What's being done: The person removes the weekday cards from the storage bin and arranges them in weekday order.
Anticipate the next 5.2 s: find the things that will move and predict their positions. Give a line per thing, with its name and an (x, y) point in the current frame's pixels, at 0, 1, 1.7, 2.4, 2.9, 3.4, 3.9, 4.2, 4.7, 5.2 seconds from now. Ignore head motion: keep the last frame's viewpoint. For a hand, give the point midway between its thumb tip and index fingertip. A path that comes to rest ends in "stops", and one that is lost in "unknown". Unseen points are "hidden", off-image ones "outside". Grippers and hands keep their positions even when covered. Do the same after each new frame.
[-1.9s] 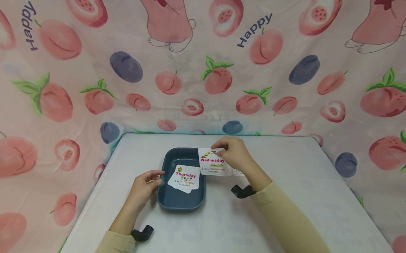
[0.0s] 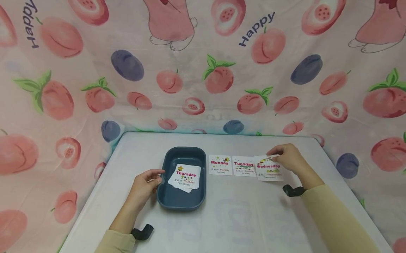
right hand: (270, 156) (272, 155) (272, 157) (272, 158) (272, 156) (266, 152) (256, 151) (249, 151) (233, 155) (217, 157)

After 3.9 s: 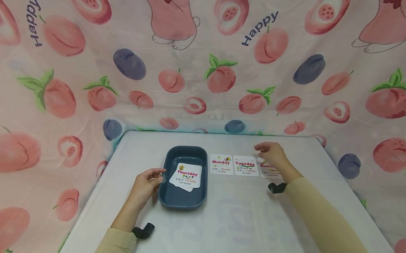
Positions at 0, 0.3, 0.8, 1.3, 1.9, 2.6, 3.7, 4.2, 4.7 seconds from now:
right hand: (257, 151) (251, 151) (235, 155) (218, 157) (200, 157) (187, 156) (179, 166) stops

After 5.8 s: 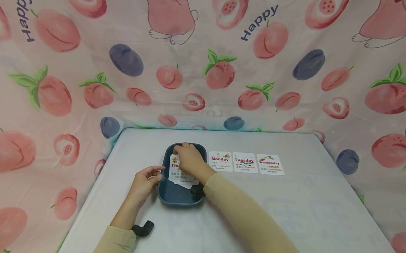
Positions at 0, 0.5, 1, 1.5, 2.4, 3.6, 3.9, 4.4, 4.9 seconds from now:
Thursday card: (182, 169) (181, 169) (183, 168) (187, 165) (200, 166) (224, 173) (225, 178) (223, 183) (223, 184)
right hand: (179, 159) (180, 157) (182, 155) (186, 152) (200, 153) (223, 161) (223, 165) (221, 171) (220, 172)

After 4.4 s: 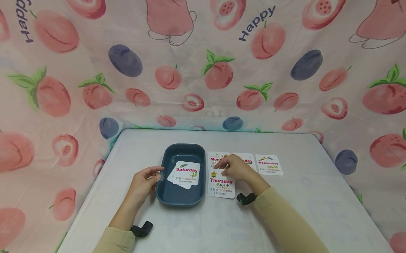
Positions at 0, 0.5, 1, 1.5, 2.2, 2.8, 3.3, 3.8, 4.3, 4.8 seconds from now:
right hand: (220, 171) (219, 173) (219, 174) (219, 174) (220, 170) (217, 163) (211, 157) (200, 156) (190, 156) (180, 157)

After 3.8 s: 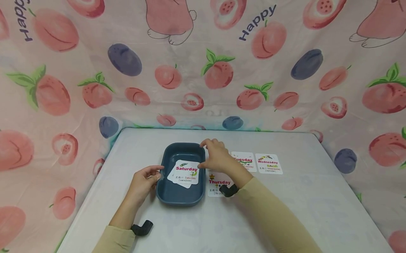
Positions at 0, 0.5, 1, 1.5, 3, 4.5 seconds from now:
right hand: (200, 156) (189, 155) (180, 156) (175, 162) (179, 164) (177, 159)

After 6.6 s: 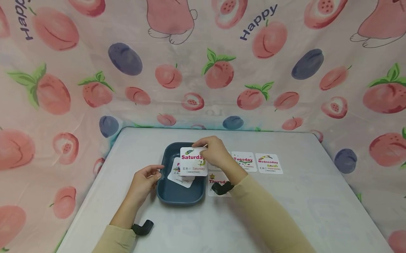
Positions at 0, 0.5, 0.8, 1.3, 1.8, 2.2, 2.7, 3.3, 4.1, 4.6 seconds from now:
Saturday card: (193, 162) (207, 162) (217, 164) (232, 170) (248, 177) (259, 182) (268, 185) (274, 187) stops
right hand: (198, 149) (211, 150) (222, 152) (237, 158) (252, 167) (262, 171) (270, 174) (275, 176) stops

